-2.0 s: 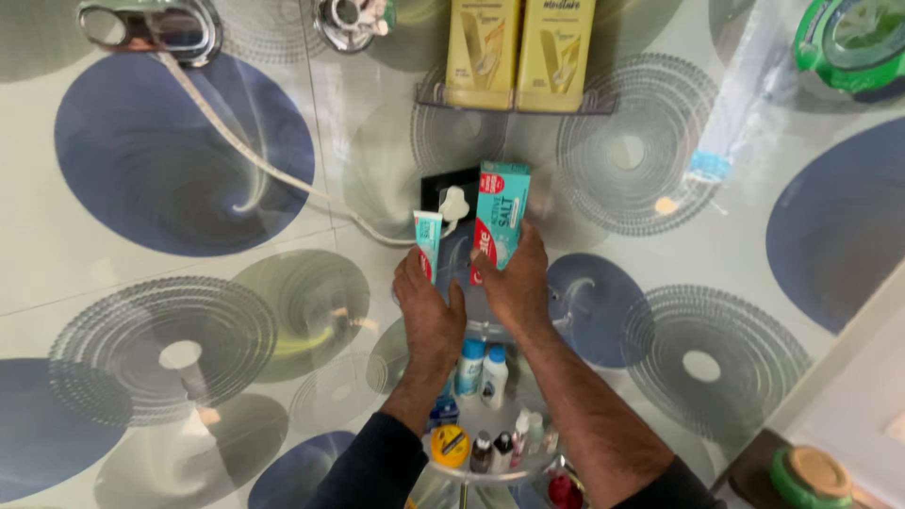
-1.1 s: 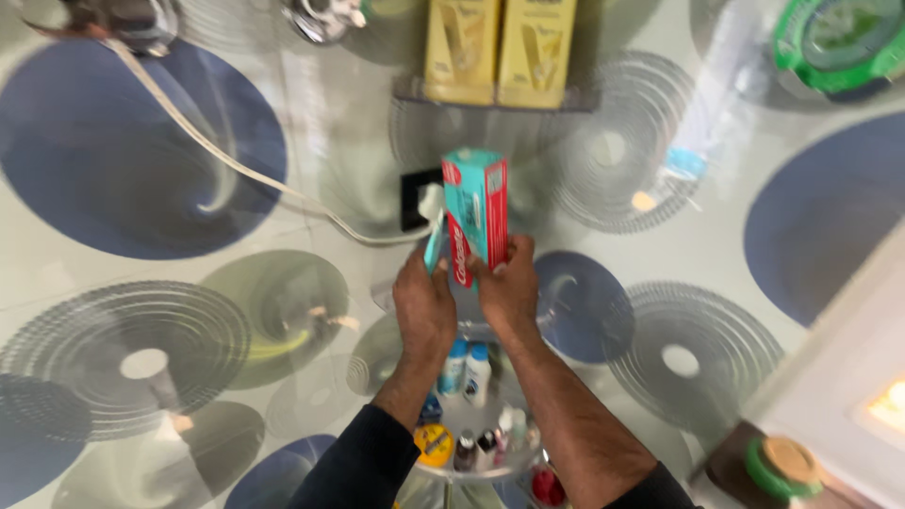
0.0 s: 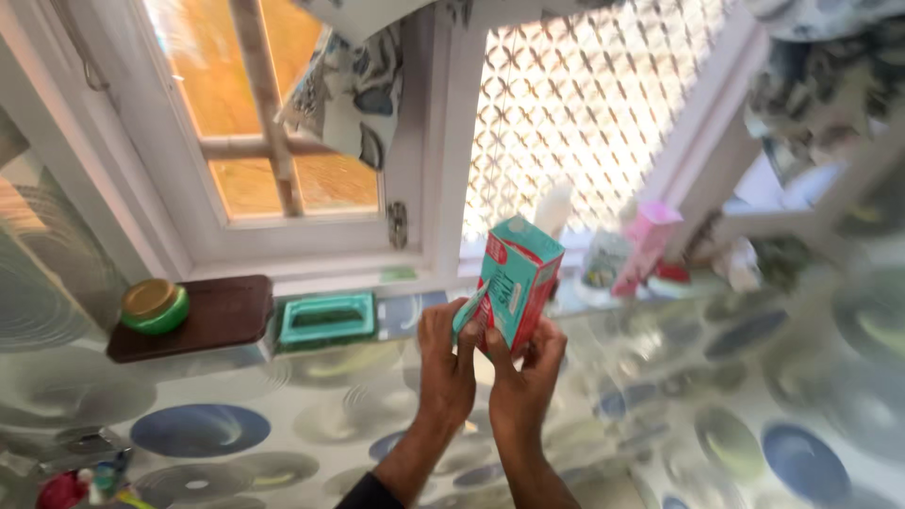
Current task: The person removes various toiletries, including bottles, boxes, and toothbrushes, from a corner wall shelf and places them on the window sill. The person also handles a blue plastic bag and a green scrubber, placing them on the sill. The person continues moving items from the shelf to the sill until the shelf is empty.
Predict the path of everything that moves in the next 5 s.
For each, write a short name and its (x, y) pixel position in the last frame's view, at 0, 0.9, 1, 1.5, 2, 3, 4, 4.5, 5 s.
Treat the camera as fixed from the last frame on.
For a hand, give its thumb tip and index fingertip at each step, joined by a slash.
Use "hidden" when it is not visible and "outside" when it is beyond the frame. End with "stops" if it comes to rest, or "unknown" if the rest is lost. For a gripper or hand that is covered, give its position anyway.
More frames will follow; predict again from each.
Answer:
teal and red Colgate toothpaste box: (518, 280) (529, 229) (525, 224) (515, 221) (528, 222) (559, 214) (519, 227) stops
small teal toothpaste tube: (470, 308) (497, 242) (497, 242) (487, 244) (499, 246) (527, 235) hidden hidden hidden
tall white bottle: (552, 215) (552, 215) (552, 215) (552, 215) (552, 215) (590, 205) (552, 225) stops
tiny dark red vial: hidden (571, 254) (571, 254) (571, 254) (577, 260) (589, 266) (500, 270) (457, 260) (460, 245)
left hand: (475, 320)/(469, 299) (501, 270)/(481, 239) (513, 273)/(480, 242) (529, 270)/(474, 237) (541, 281)/(496, 233) (568, 279)/(525, 232) (483, 290)/(466, 249) (435, 290)/(431, 265) (436, 302)/(442, 273)
right hand: (493, 320)/(527, 306) (506, 299)/(537, 273) (502, 300)/(534, 272) (557, 284)/(577, 262) (561, 269)/(571, 253) (576, 273)/(583, 255) (491, 281)/(500, 262) (457, 265)/(462, 251) (453, 278)/(457, 259)

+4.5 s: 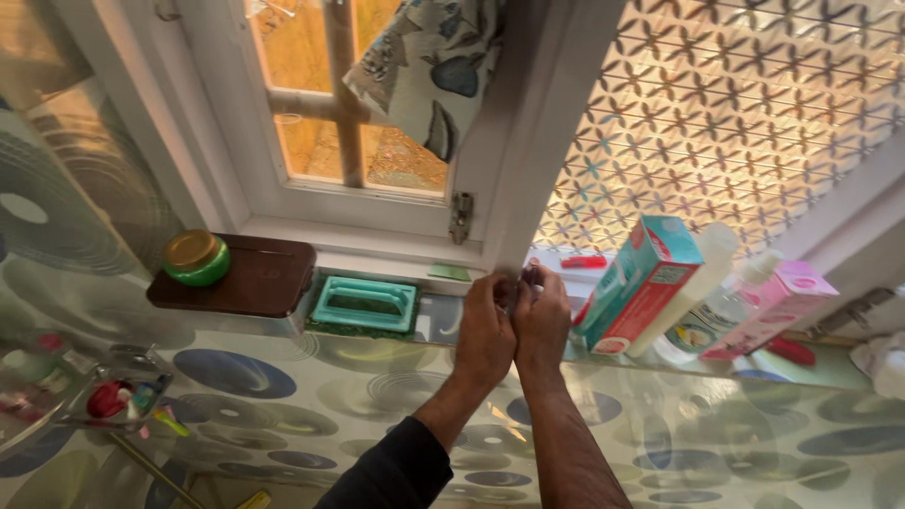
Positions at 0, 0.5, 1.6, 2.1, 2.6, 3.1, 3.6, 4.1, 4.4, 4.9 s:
large yellow Vaseline pump bottle: hidden hidden hidden hidden hidden hidden (181, 353) (497, 312) (513, 257) (523, 252)
smaller yellow Vaseline pump bottle: hidden hidden hidden outside outside outside (273, 366) (549, 330) (556, 280) (559, 274)
left hand: (497, 305)/(499, 276) (498, 326)/(512, 295) outside outside outside unknown
right hand: (527, 281)/(537, 265) (524, 303)/(533, 281) outside outside outside outside (237, 414)/(267, 399) (513, 370)/(535, 361) (523, 318)/(544, 310) (523, 319)/(552, 303)

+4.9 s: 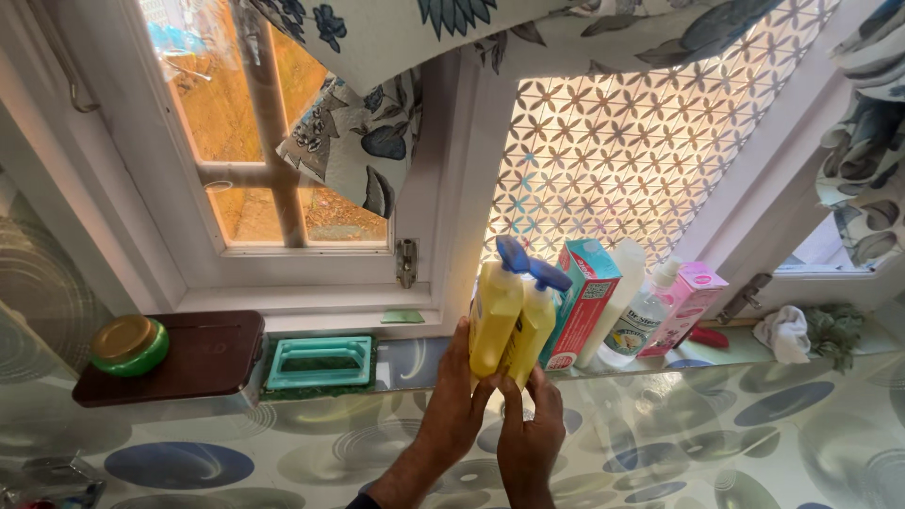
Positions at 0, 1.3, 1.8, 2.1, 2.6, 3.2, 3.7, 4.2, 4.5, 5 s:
smaller yellow Vaseline pump bottle: (532, 329) hidden hidden hidden hidden (514, 321) stops
red toilet cleaner bottle: hidden hidden hidden hidden hidden outside (448, 333) (460, 305) (448, 302) (426, 338)
left hand: (495, 375)/(460, 322) (64, 428)/outside unknown
right hand: (507, 381)/(530, 359) (69, 480)/(87, 393) unknown

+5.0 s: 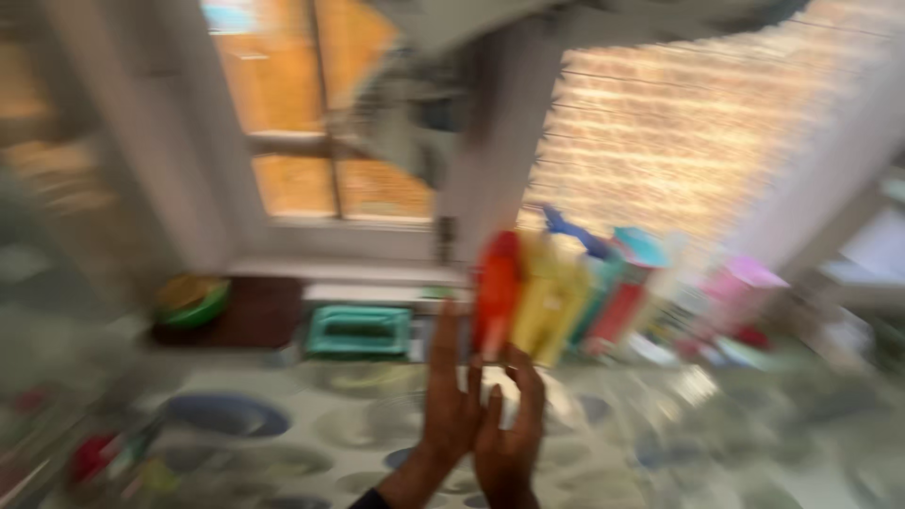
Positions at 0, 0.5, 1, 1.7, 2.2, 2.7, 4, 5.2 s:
small clear bottle with black cap: (28, 480) (28, 480) (28, 480) (23, 459) (21, 469) outside hidden hidden
pink spray bottle with white cap: (49, 450) (49, 450) (49, 450) (48, 429) (39, 441) outside hidden hidden
left hand: (478, 357)/(449, 307) (175, 463)/(138, 420) outside (50, 467)/outside (33, 471)/(19, 459) outside unknown
right hand: (500, 384)/(518, 352) (203, 467)/(205, 418) outside/(9, 497) (56, 451)/(70, 407) (24, 449)/(37, 431) outside unknown

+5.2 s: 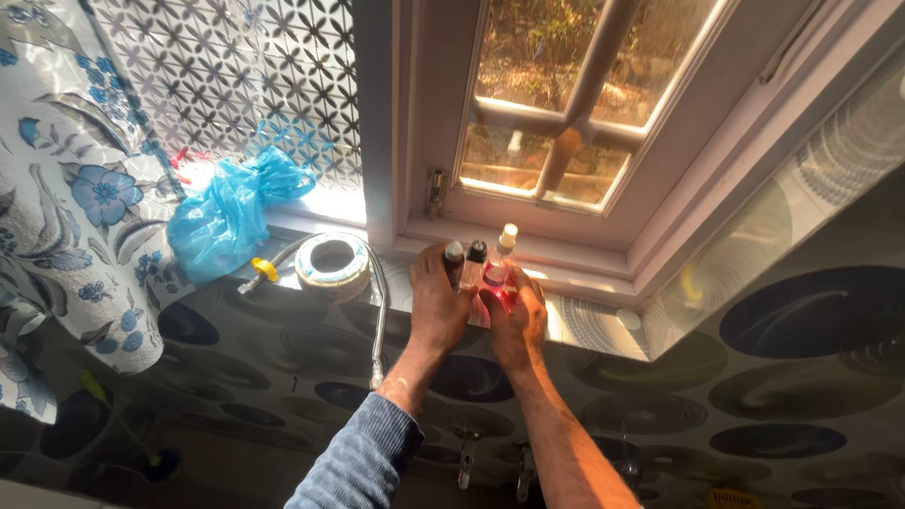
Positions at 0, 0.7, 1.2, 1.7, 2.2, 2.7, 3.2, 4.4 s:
small brown bottle with grey cap: (452, 263) (452, 260) (499, 258) stops
small clear bottle with black cap: (474, 266) (473, 264) (517, 263) stops
left hand: (474, 279)/(450, 242) (481, 291)/(424, 235) (526, 316)/(494, 265) (864, 470)/(850, 418) outside outside outside outside
right hand: (483, 290)/(509, 261) (487, 291)/(509, 263) (553, 314)/(586, 286) (884, 473)/(895, 457) outside outside outside outside

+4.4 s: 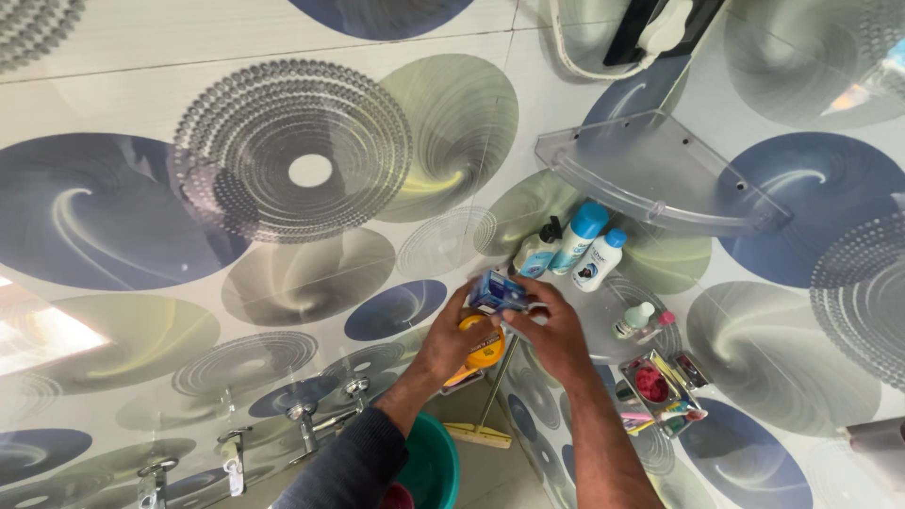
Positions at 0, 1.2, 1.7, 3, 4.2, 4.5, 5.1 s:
round yellow cream jar: (481, 341) (421, 345) (388, 362) outside outside outside outside
small blue box: (498, 293) (425, 300) (377, 316) outside outside outside outside
small white-capped jar: hidden (491, 289) (463, 298) outside (8, 335) stops
left hand: (495, 320)/(482, 286) (424, 315)/(418, 291) (380, 334)/(370, 310) outside outside outside outside
right hand: (506, 315)/(515, 279) (486, 297)/(497, 276) (468, 304)/(467, 285) outside outside outside outside

